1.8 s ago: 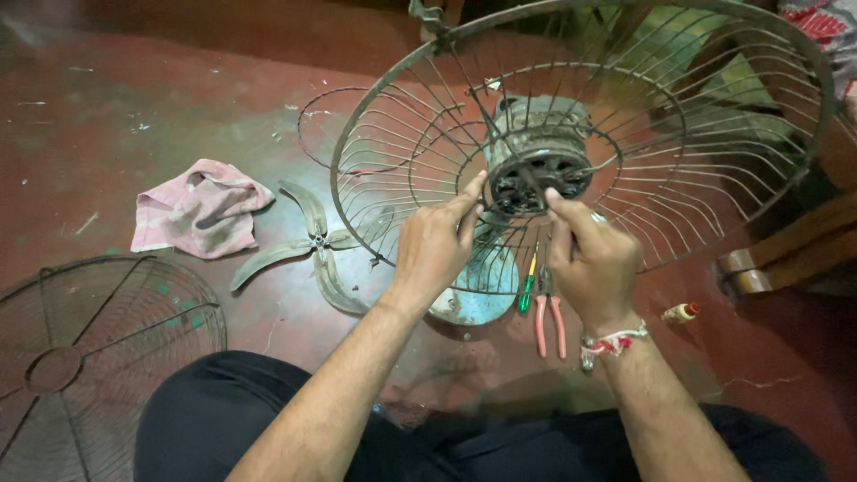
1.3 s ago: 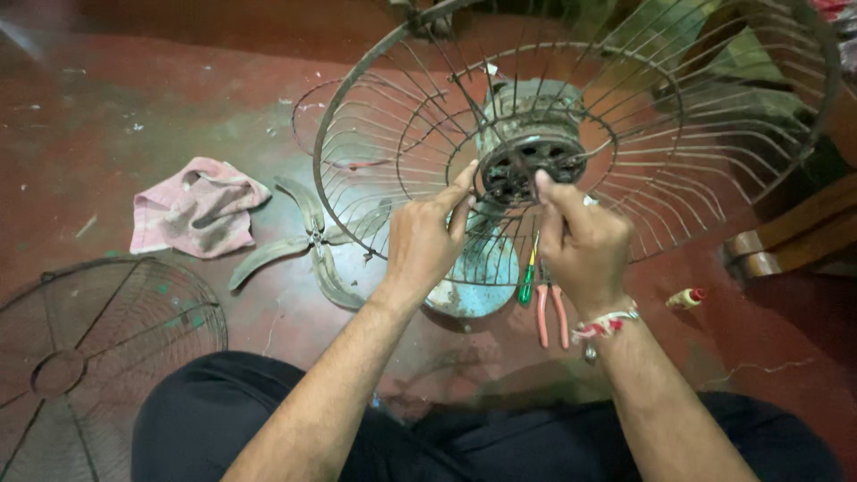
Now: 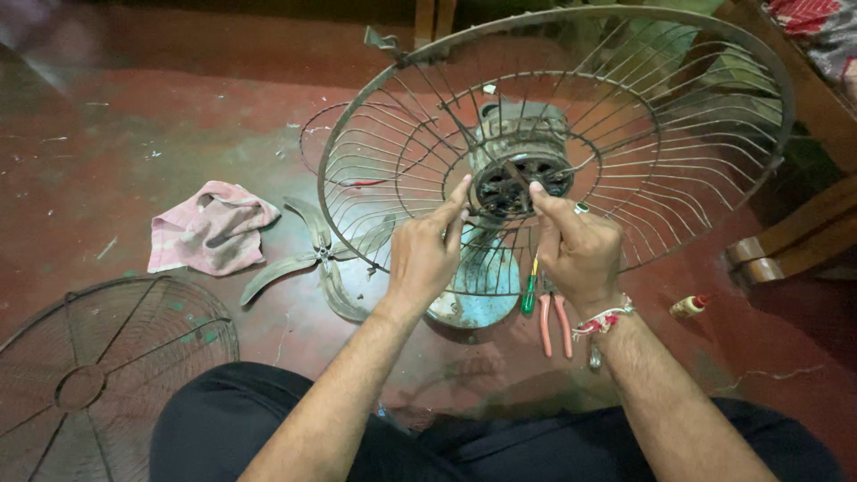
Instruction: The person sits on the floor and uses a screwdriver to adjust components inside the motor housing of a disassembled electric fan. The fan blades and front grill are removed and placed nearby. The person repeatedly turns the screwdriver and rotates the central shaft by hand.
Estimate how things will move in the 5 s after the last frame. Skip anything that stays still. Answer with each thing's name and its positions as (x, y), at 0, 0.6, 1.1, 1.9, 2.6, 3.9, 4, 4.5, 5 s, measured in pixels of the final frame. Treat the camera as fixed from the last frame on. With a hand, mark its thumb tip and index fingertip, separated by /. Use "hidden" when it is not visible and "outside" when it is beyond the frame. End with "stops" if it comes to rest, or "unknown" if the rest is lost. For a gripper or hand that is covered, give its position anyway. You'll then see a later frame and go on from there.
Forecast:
flat metal file: (521, 181) (523, 175) (523, 179) (526, 184) (519, 179) (523, 177) (525, 188) (520, 173) (589, 204)
left hand: (462, 216)/(469, 174) (470, 212)/(472, 183) (468, 212)/(472, 183) (466, 216)/(469, 183) (469, 218)/(472, 185) (462, 214)/(468, 188) (457, 216)/(466, 179) (465, 213)/(466, 184) (503, 221)/(505, 193)
right hand: (545, 208)/(535, 187) (546, 201)/(534, 182) (551, 206)/(540, 184) (547, 205)/(529, 185) (549, 200)/(531, 187) (558, 196)/(528, 179) (552, 204)/(524, 190) (567, 182)/(530, 174) (594, 215)/(602, 193)

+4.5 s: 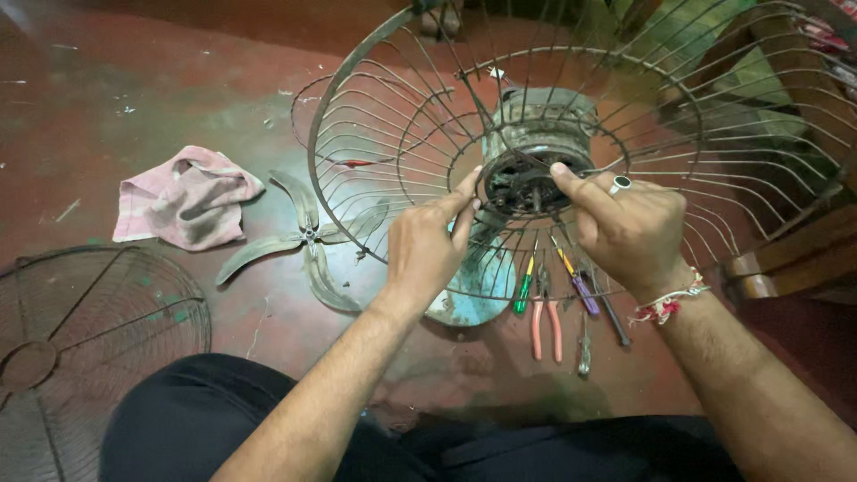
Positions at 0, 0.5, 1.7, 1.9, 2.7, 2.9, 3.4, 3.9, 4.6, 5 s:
flat metal file: (542, 166) (612, 205) (530, 167) (532, 164) (539, 172) (535, 170) (534, 176) (528, 173) (513, 135) (508, 147)
left hand: (476, 206)/(480, 173) (520, 217)/(527, 187) (497, 171)/(481, 153) (499, 167)/(479, 159) (504, 161)/(487, 155) (502, 163)/(485, 153) (503, 165)/(486, 152) (500, 168)/(481, 152) (482, 187)/(473, 93) (451, 157)/(482, 91)
right hand: (592, 179)/(553, 168) (617, 217)/(628, 194) (564, 173)/(574, 166) (569, 164)/(576, 170) (582, 172)/(575, 179) (579, 184)/(575, 188) (564, 182)/(569, 184) (557, 183)/(556, 176) (558, 144)/(517, 131) (541, 152)/(504, 142)

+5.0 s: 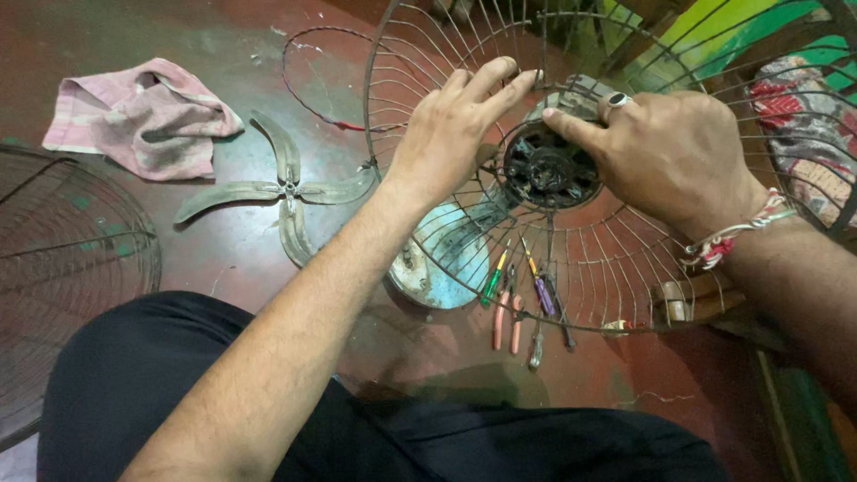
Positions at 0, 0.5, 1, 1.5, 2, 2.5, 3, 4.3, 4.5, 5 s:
flat metal file: (549, 123) (554, 125) (557, 122) (562, 140) (569, 139) (562, 132) (559, 144) (564, 156) stops
left hand: (476, 128)/(533, 66) (483, 121)/(529, 72) (487, 124)/(529, 75) (488, 136)/(526, 77) (475, 127)/(526, 75) (494, 145)/(531, 78) (527, 164)/(528, 79) (549, 173)/(525, 87) stops
right hand: (580, 134)/(546, 118) (589, 138)/(564, 124) (597, 136)/(565, 119) (595, 155)/(576, 141) (587, 153)/(595, 147) (568, 142)/(589, 134) (570, 146)/(610, 146) (579, 161)/(615, 155) (576, 153)/(613, 154) (580, 159)/(617, 167)

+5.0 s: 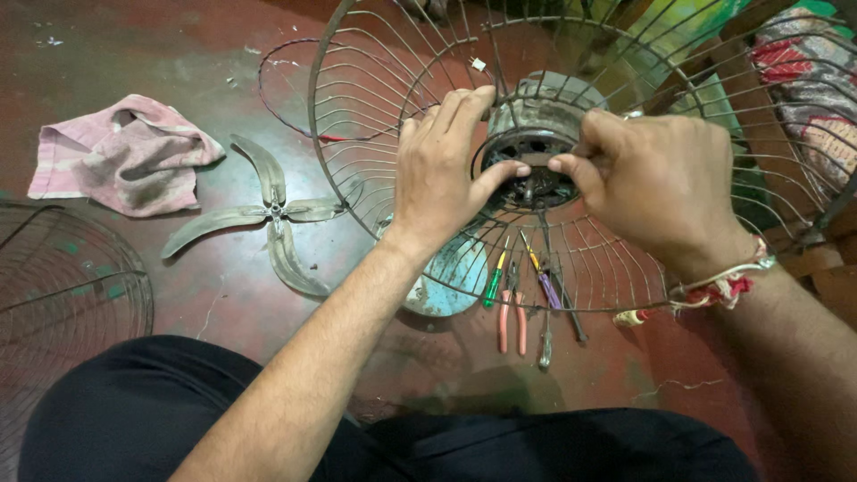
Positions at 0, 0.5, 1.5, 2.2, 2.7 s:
right hand: (555, 161)/(595, 167) (556, 144)/(594, 159) (550, 150)/(586, 158) (549, 162)/(584, 162) (545, 161)/(575, 171)

